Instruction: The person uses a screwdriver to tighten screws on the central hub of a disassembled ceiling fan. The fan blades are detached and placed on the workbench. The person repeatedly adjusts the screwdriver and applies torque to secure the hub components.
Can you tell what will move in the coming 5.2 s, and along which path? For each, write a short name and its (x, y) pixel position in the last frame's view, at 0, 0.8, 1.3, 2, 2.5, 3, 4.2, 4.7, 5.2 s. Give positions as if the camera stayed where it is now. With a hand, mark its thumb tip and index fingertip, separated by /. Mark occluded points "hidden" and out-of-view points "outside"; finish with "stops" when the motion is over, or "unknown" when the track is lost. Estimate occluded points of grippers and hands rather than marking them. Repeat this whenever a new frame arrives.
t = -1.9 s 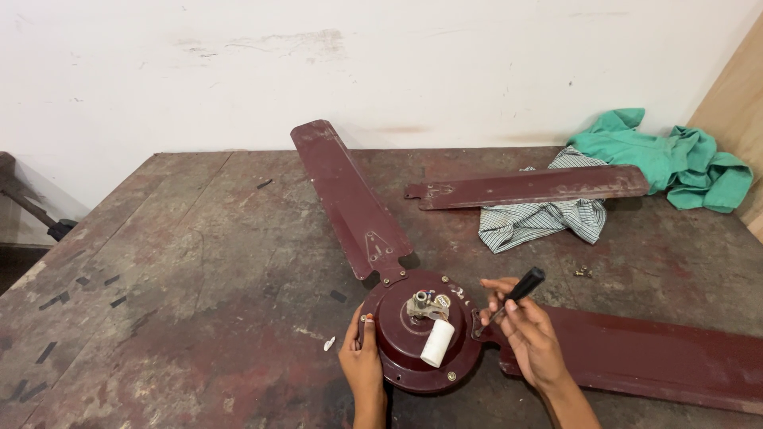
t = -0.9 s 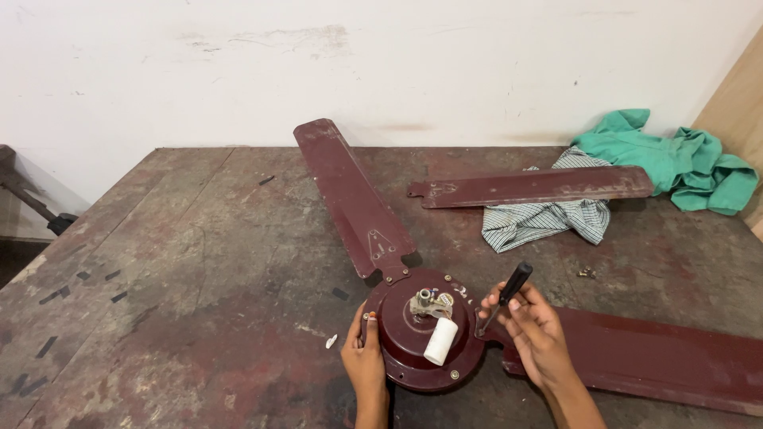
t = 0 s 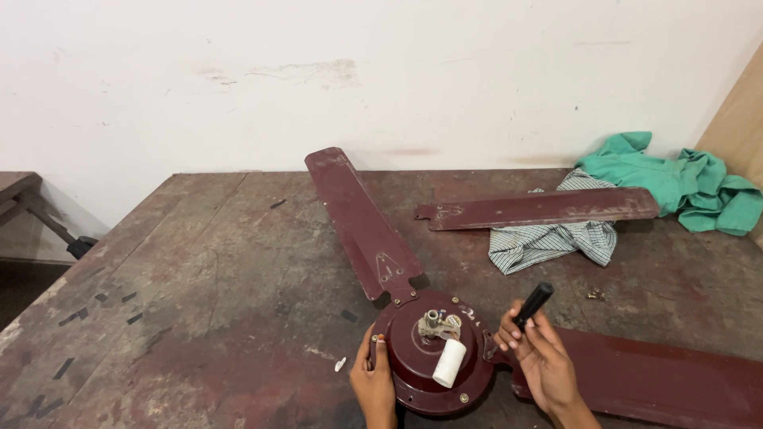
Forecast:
black-handled screwdriver: (527, 311) (530, 327) (531, 327) (532, 335) (543, 323) (531, 333) (520, 322) (512, 316) (507, 311)
left hand: (379, 337)/(379, 328) (378, 340)/(379, 326) (391, 352)/(349, 326) (498, 387)/(491, 379) (486, 394)/(481, 363) stops
right hand: (527, 321)/(511, 314) (528, 334)/(518, 338) (530, 333)/(523, 340) (532, 346)/(524, 350) (529, 327)/(510, 334) (501, 335)/(489, 311) (502, 338)/(514, 336) (502, 338)/(502, 329) (502, 333)/(491, 323)

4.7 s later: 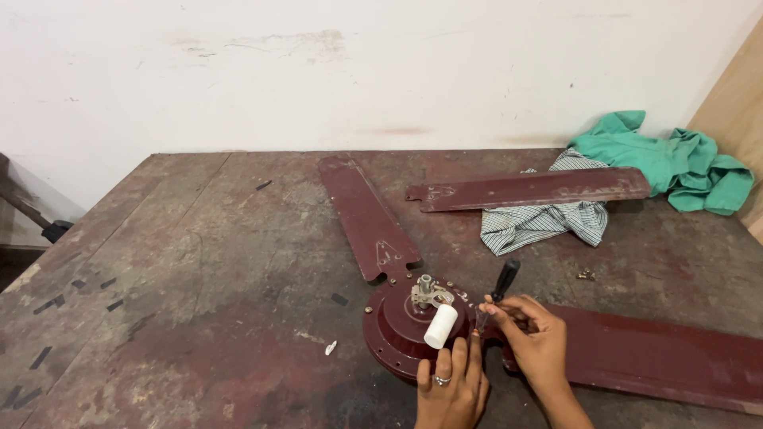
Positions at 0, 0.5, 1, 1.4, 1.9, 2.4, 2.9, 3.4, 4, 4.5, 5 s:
black-handled screwdriver: (501, 288) (496, 284) (498, 285) (487, 295) (495, 283) (493, 281) (505, 282) (493, 280) (495, 275) (507, 281) (511, 289)
right hand: (490, 310)/(490, 302) (490, 305)/(480, 296) (489, 307)/(478, 300) (479, 313)/(473, 301) (488, 309)/(490, 298) (489, 307)/(485, 295) (488, 308)/(483, 297) (488, 308)/(493, 296) (490, 305)/(486, 290) (498, 305)/(489, 298) (490, 308)/(487, 299)

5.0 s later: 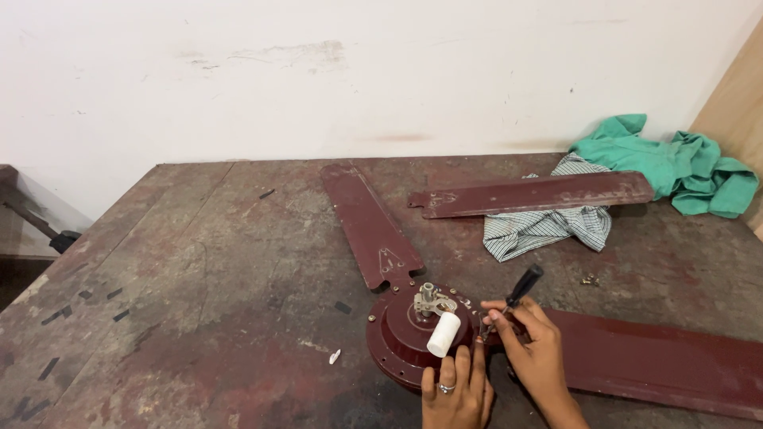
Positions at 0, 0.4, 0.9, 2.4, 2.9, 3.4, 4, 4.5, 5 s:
black-handled screwdriver: (515, 296) (510, 290) (510, 284) (508, 284) (510, 284) (510, 280) (506, 287) (510, 286) (507, 281)

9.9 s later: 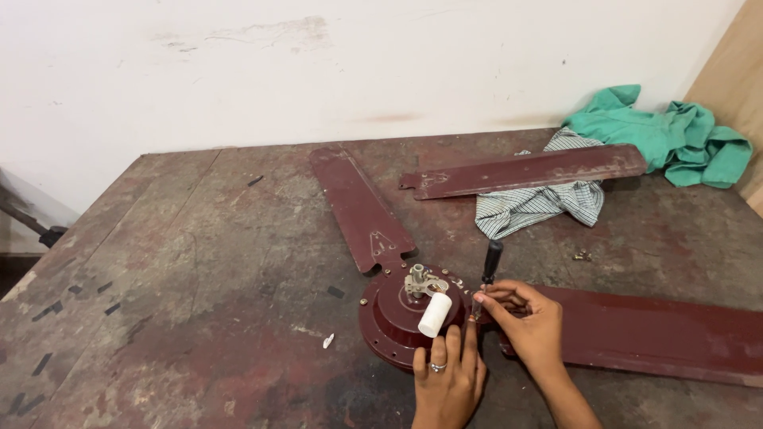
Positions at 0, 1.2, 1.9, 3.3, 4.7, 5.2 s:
black-handled screwdriver: (489, 272) (497, 266) (491, 263) (480, 295) (520, 271) (519, 272)
right hand: (483, 297)/(487, 287) (483, 296)/(483, 281) (486, 294)/(483, 275) (483, 312)/(490, 307) (500, 285)/(495, 288) (498, 285)/(496, 288)

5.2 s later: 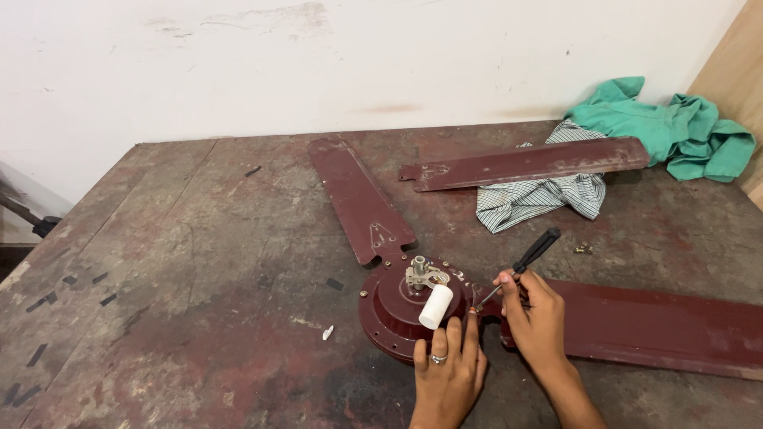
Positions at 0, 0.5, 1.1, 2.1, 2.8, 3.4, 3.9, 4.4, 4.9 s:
black-handled screwdriver: (522, 263) (521, 263) (512, 268) (499, 271) (518, 270) (511, 272) (515, 274) (509, 265) (506, 269)
right hand: (501, 277)/(498, 280) (501, 278)/(497, 280) (493, 284)/(495, 283) (489, 288)/(488, 279) (492, 285)/(493, 256) (500, 287)/(485, 265) (505, 281)/(494, 257) (503, 281)/(503, 264) (504, 282)/(492, 267)

